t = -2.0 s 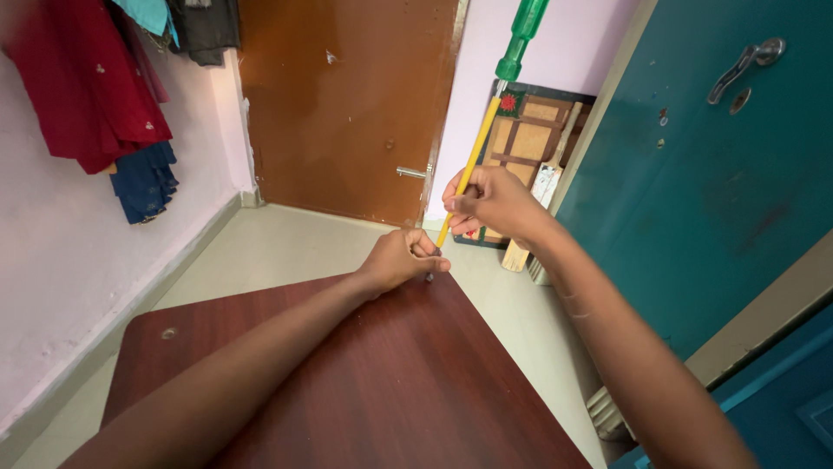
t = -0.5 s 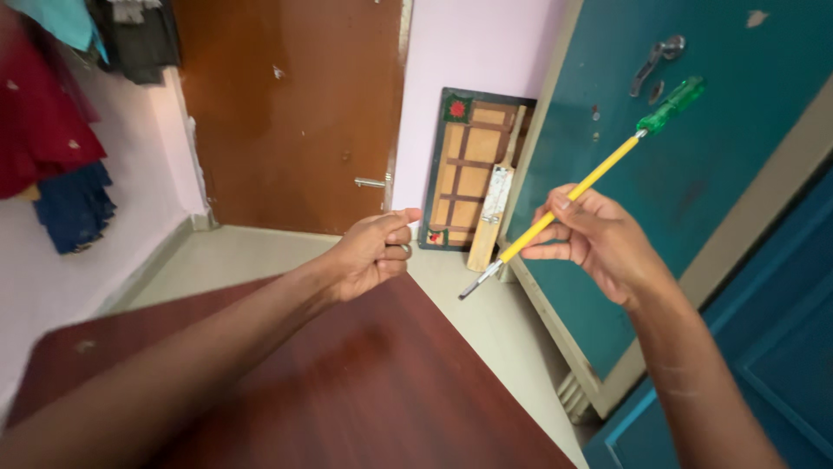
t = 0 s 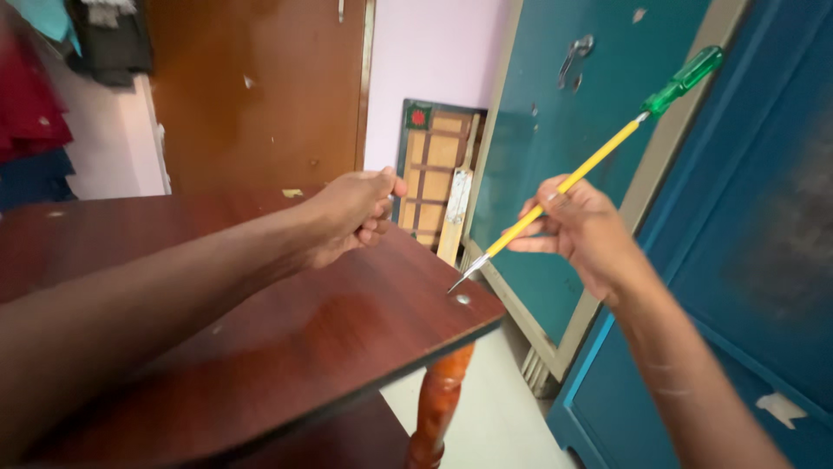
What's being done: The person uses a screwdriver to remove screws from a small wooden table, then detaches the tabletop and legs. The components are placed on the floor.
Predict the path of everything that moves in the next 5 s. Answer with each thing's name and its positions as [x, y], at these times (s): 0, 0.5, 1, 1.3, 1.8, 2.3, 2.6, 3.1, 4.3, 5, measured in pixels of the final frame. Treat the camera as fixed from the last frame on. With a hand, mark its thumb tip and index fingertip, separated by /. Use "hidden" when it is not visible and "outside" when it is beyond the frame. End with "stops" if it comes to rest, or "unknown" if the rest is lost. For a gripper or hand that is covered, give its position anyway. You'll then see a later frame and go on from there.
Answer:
long yellow screwdriver with green handle: [588, 165] [602, 150] [531, 135] [497, 133] [482, 127] [475, 136] [446, 146] [470, 151] [450, 149] [505, 148]
left hand: [389, 175]/[399, 193] [448, 292]/[452, 297] [447, 307]/[446, 305] [446, 303]/[435, 300] [443, 280]/[442, 292] [453, 285]/[460, 284] [451, 283]/[449, 281] [452, 296]/[450, 288] [443, 284]/[446, 277] [461, 278]/[440, 272]
right hand: [546, 186]/[538, 198] [528, 204]/[524, 210] [484, 200]/[482, 202] [461, 193]/[455, 190] [451, 172]/[437, 172] [497, 83]/[486, 156] [467, 85]/[462, 160] [493, 77]/[485, 152] [481, 82]/[473, 159] [454, 225]/[465, 216]

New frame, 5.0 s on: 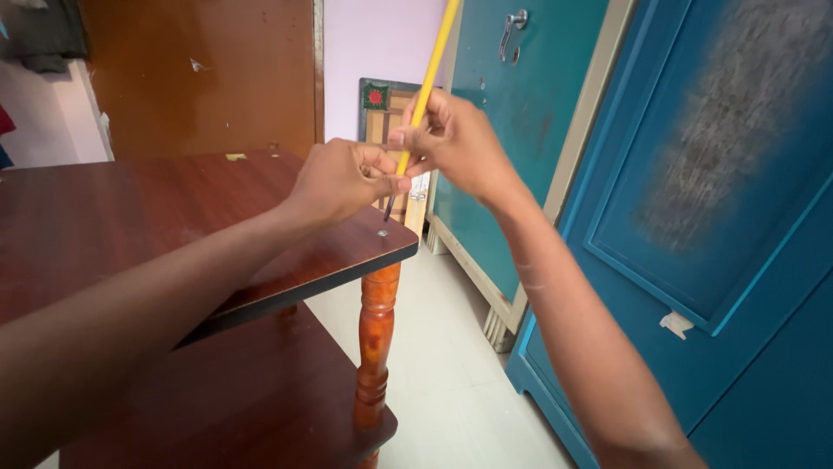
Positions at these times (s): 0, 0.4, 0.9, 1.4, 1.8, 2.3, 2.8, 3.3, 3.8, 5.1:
long yellow screwdriver with green handle: [433, 65] [439, 71] [423, 61] [417, 65] [438, 71] [401, 78] [425, 73] [429, 61] [436, 67] [400, 76]
left hand: [408, 185]/[392, 185] [400, 190]/[390, 187] [401, 194]/[397, 195] [388, 200]/[396, 208] [385, 197]/[394, 204] [401, 199]/[407, 200] [411, 192]/[390, 204] [408, 189]/[407, 195] [401, 191]/[404, 200] [393, 194]/[388, 202]
right hand: [396, 134]/[405, 127] [396, 135]/[403, 132] [393, 136]/[395, 129] [392, 143]/[392, 138] [438, 41]/[427, 57] [412, 36]/[412, 84] [407, 56]/[400, 83] [407, 86]/[412, 89] [409, 94]/[414, 92] [385, 92]/[383, 112]

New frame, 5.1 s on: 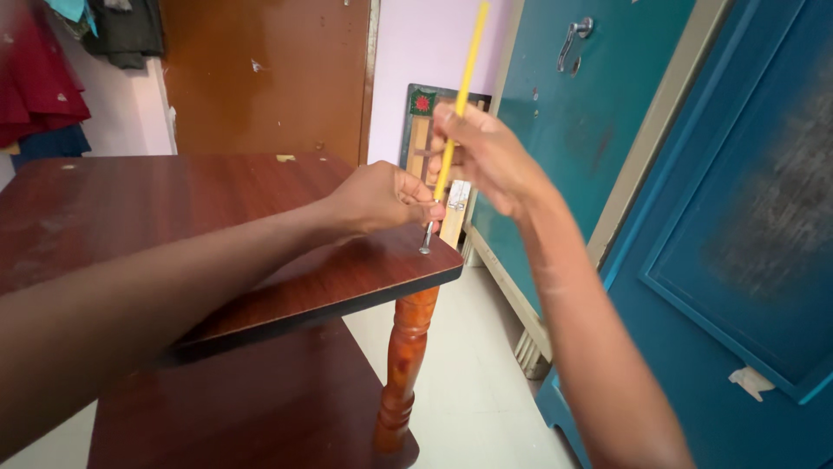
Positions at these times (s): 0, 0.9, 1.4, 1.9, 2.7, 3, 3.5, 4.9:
long yellow screwdriver with green handle: [462, 98] [473, 78] [473, 82] [471, 83] [476, 81] [479, 78] [481, 78] [472, 86]
left hand: [443, 216]/[436, 223] [436, 215]/[428, 210] [435, 213]/[428, 208] [433, 214]/[426, 207] [440, 211]/[434, 214] [431, 216]/[434, 220] [429, 213]/[430, 215] [429, 216]/[417, 209]
right hand: [445, 113]/[441, 133] [437, 132]/[441, 123] [443, 123]/[443, 126] [446, 140]/[436, 123] [442, 123]/[444, 120] [452, 123]/[442, 104] [453, 131]/[440, 113] [441, 141]/[433, 125]

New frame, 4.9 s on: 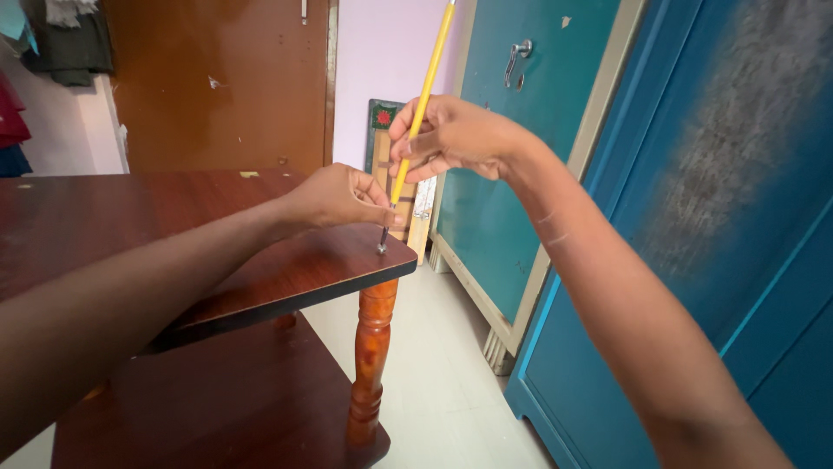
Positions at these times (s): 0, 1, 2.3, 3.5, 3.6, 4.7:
long yellow screwdriver with green handle: [424, 99] [422, 97] [477, 77] [460, 181] [454, 191] outside
small metal screw: [381, 249] [380, 252] [375, 227] hidden hidden outside
left hand: [394, 224]/[383, 218] [392, 217]/[391, 222] [377, 195]/[391, 214] [184, 157]/[173, 150] [44, 137]/[17, 143] outside
right hand: [398, 153]/[390, 138] [403, 153]/[395, 135] [450, 109]/[440, 83] [451, 159]/[459, 186] [446, 176]/[457, 201] outside

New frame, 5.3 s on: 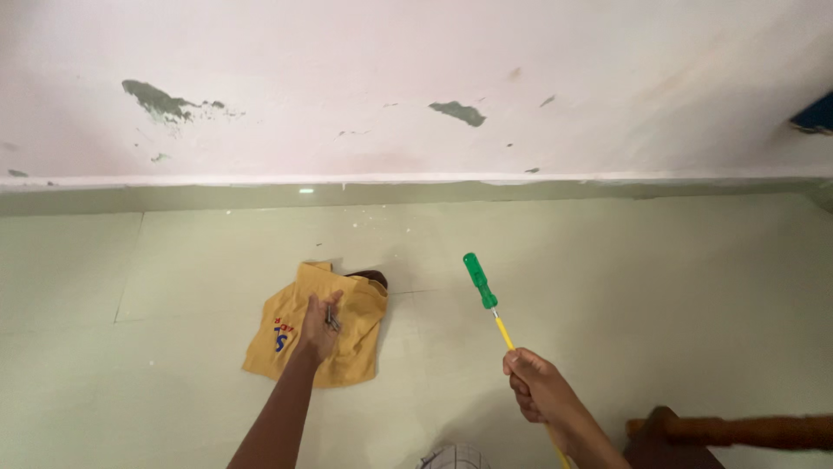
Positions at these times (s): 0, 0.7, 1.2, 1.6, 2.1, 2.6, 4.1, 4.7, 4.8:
long yellow screwdriver with green handle: [515, 358] [366, 329] [383, 297] stops
left hand: [312, 291]/[343, 289] [302, 378]/[278, 357] [309, 381]/[287, 361] [343, 328]/[306, 316] outside outside [498, 141]/[496, 140] [413, 251]/[418, 257] [409, 261]/[414, 268]
right hand: [513, 357]/[513, 377] [364, 345]/[366, 349] [364, 351]/[368, 345] [472, 320]/[480, 312] unknown

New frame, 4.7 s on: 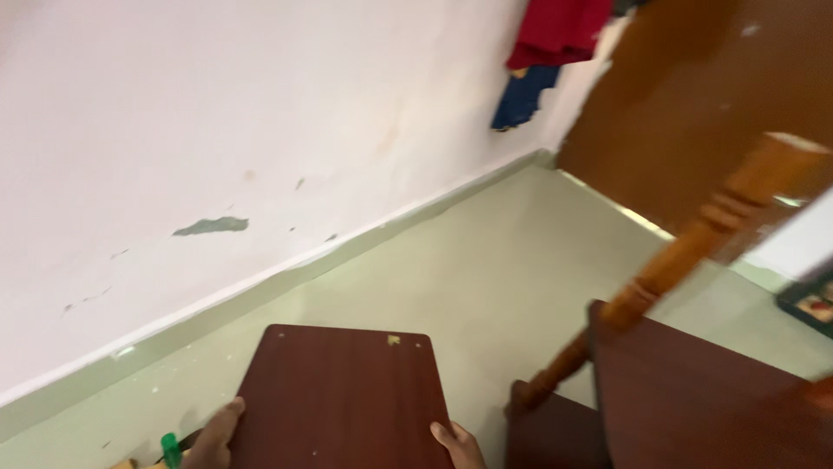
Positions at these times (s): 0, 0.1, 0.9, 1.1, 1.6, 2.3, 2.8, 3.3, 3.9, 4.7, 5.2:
dark red-brown wooden tabletop: [341, 410] [339, 410] [322, 390] [319, 394] [319, 392] hidden hidden hidden hidden hidden hidden
left hand: [231, 392]/[245, 392] [237, 402]/[250, 403] [250, 407]/[236, 406] [253, 418]/[228, 412] [288, 447]/[259, 427] [512, 338]/[483, 288] outside outside outside outside outside
right hand: [434, 414]/[430, 422] [428, 419]/[426, 424] [393, 407]/[403, 407] [391, 418]/[405, 413] [379, 444]/[406, 403] [508, 381]/[536, 327] outside outside outside outside outside

